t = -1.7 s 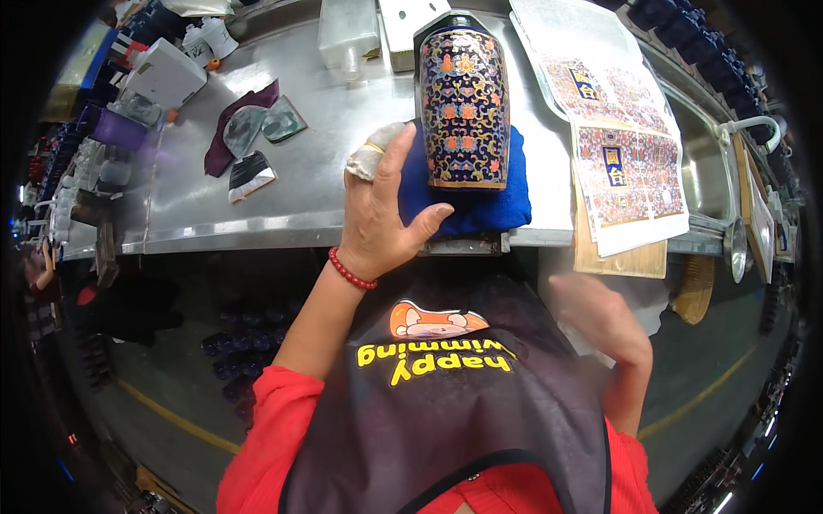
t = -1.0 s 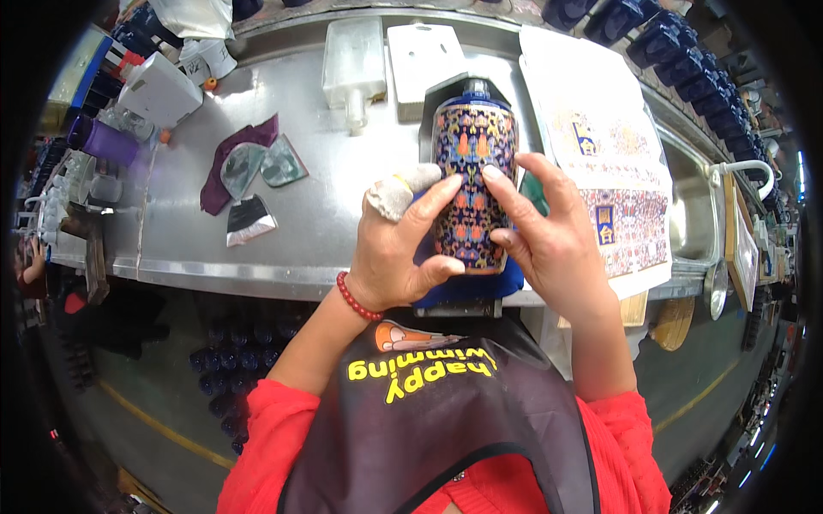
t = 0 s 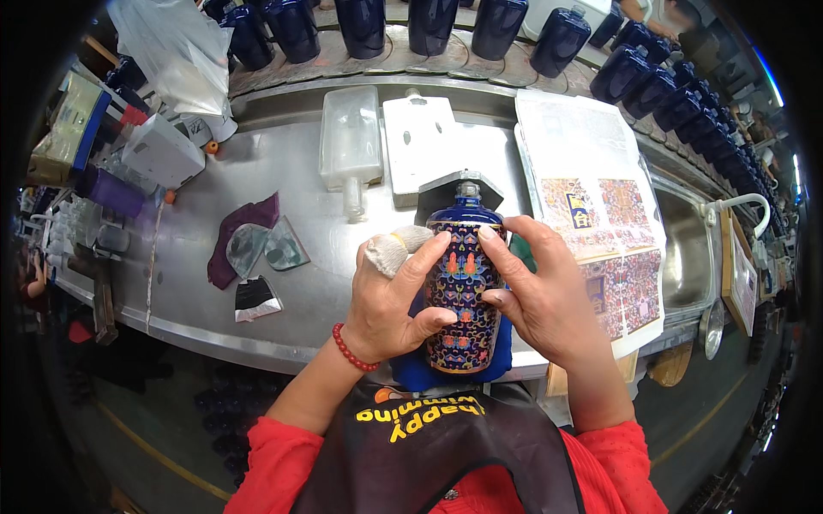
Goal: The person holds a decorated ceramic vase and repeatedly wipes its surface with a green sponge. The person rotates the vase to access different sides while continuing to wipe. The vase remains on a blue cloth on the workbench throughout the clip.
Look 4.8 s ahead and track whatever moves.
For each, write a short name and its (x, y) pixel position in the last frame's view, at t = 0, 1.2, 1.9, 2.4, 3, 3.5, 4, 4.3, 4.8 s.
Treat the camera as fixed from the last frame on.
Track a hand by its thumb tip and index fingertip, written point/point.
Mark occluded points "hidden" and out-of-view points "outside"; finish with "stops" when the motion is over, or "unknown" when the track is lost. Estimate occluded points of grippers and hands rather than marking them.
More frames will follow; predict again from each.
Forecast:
flat green wiping pad: (519, 249) (519, 249) (519, 249) (519, 249) (470, 289) (467, 384) (498, 398) stops
left hand: (460, 321)/(444, 235) (461, 344)/(463, 282) (456, 358)/(443, 279) (464, 351)/(447, 270) (452, 389)/(406, 298) (460, 411)/(428, 322) (463, 412)/(451, 348) (450, 390)/(433, 343) (456, 349)/(431, 314)
right hand: (490, 295)/(485, 232) (495, 313)/(486, 258) (499, 320)/(483, 271) (498, 313)/(481, 268) (458, 313)/(448, 299) (488, 387)/(469, 383) (518, 360)/(497, 343) (499, 375)/(472, 357) (510, 367)/(482, 351)

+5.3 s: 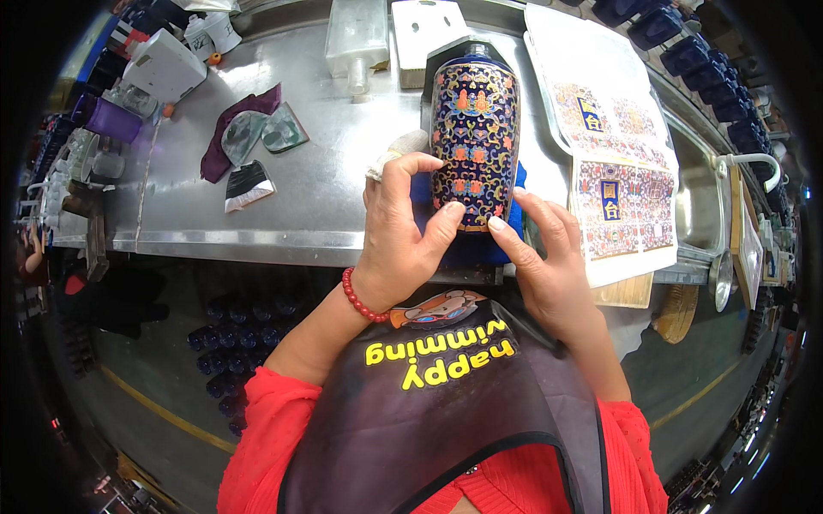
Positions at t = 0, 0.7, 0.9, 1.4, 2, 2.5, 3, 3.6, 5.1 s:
flat green wiping pad: (531, 233) (531, 233) (531, 233) (531, 233) (531, 233) (531, 233) (531, 233) (531, 233) (543, 208)
left hand: (465, 214)/(431, 159) (441, 224)/(422, 173) (443, 248)/(431, 193) (458, 275)/(453, 216) (457, 275)/(448, 218) (454, 278)/(449, 224) (454, 271)/(452, 224) (459, 272)/(462, 222) (457, 253)/(481, 229)
right hand: (519, 256)/(493, 224) (500, 267)/(475, 231) (497, 272)/(474, 231) (497, 270)/(478, 225) (521, 255)/(486, 222) (516, 257)/(486, 223) (514, 257)/(485, 221) (516, 253)/(491, 211) (528, 214)/(521, 172)

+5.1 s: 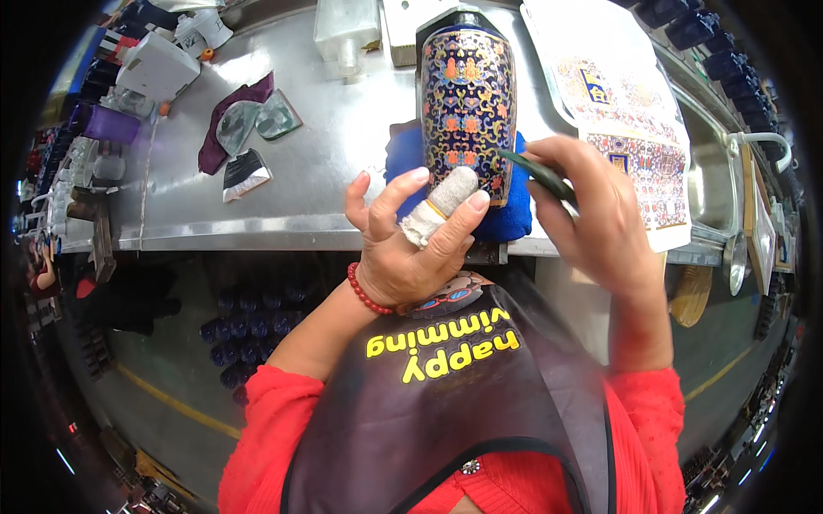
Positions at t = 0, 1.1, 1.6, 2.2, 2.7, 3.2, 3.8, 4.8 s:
flat green wiping pad: (540, 175) (487, 52) (485, 127) (484, 244) (472, 216) (548, 155) (493, 36) (510, 101)
left hand: (458, 231)/(481, 205) (449, 87)/(425, 25) (464, 213)/(427, 124) (471, 213)/(414, 122) (466, 215)/(410, 124) (462, 251)/(477, 214) (447, 87)/(439, 34) (468, 212)/(436, 144)
right hand: (530, 187)/(519, 141) (509, 90)/(504, 66) (499, 128)/(486, 102) (507, 214)/(486, 198) (503, 205)/(485, 190) (542, 160)/(544, 145) (494, 85)/(489, 66) (509, 142)/(496, 117)

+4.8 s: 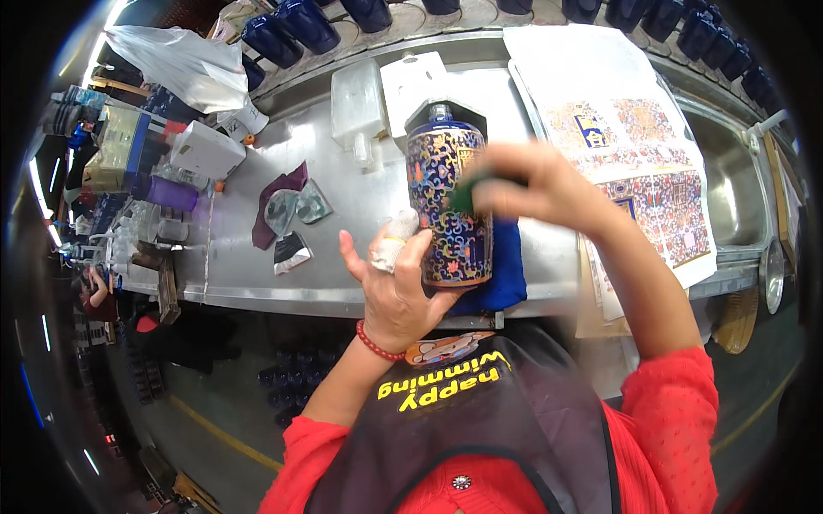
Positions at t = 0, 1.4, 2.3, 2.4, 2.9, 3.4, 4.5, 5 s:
flat green wiping pad: (471, 191) (453, 140) (522, 153) (523, 154) (537, 160) (470, 141) (527, 163) (522, 153)
left hand: (471, 282)/(424, 233) (465, 283)/(410, 220) (439, 204)/(453, 143) (439, 185)/(455, 130) (453, 168)/(472, 122) (479, 301)/(473, 219) (478, 229)/(440, 129) (492, 255)/(456, 150)
right hand: (482, 224)/(464, 205) (469, 112)/(473, 91) (526, 140)/(526, 130) (526, 142)/(525, 132) (538, 149)/(536, 138) (478, 133)/(478, 119) (529, 149)/(528, 131) (530, 171)/(522, 131)

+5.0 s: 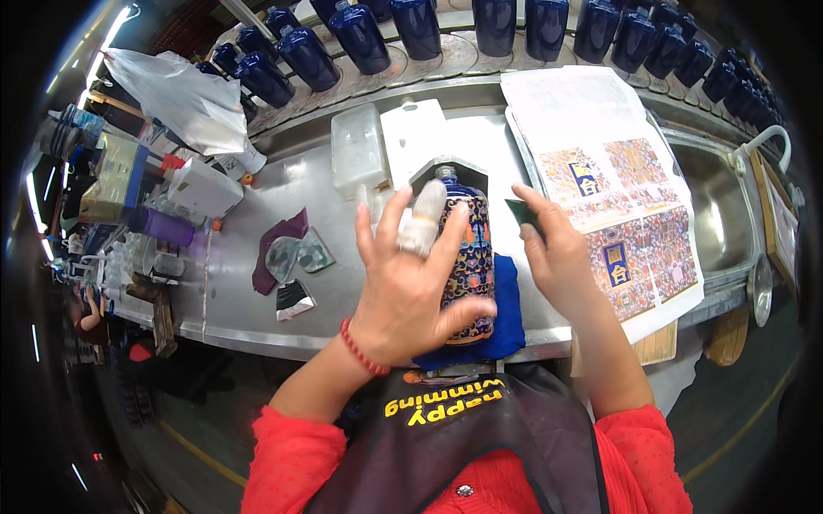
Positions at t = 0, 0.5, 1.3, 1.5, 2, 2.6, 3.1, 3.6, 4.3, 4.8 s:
flat green wiping pad: (523, 216) hidden hidden hidden (499, 220) stops
left hand: (495, 313)/(462, 215) (468, 356)/(421, 251) (490, 302)/(439, 198) (491, 297)/(440, 198) unknown
right hand: (529, 227)/(522, 190) (491, 253)/(489, 197) (471, 258)/(467, 201) (472, 258)/(467, 200) (473, 253)/(464, 200) (476, 251)/(467, 198) (473, 255)/(465, 201) (471, 256)/(465, 201) (475, 285)/(471, 226) (483, 316)/(476, 259)

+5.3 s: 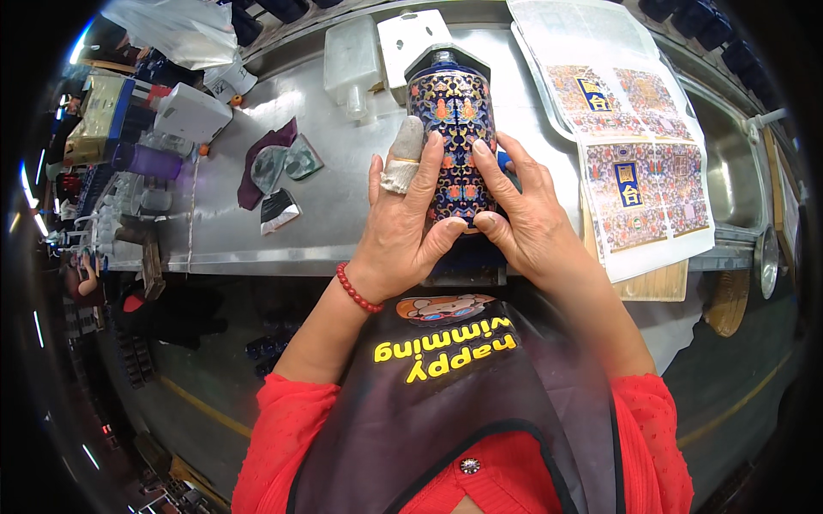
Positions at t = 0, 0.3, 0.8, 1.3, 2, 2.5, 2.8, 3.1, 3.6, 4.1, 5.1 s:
left hand: (467, 229)/(439, 138) (462, 227)/(432, 136) (462, 226)/(436, 135) (465, 213)/(434, 120) (465, 200)/(431, 114) unknown
right hand: (476, 217)/(471, 150) (478, 216)/(475, 148) (475, 215)/(476, 145) (475, 211)/(474, 141) (471, 200)/(470, 127) (473, 214)/(466, 144) (473, 203)/(472, 130) (467, 187)/(472, 117) (466, 166)/(476, 95) (463, 161)/(470, 91) (466, 179)/(473, 108)

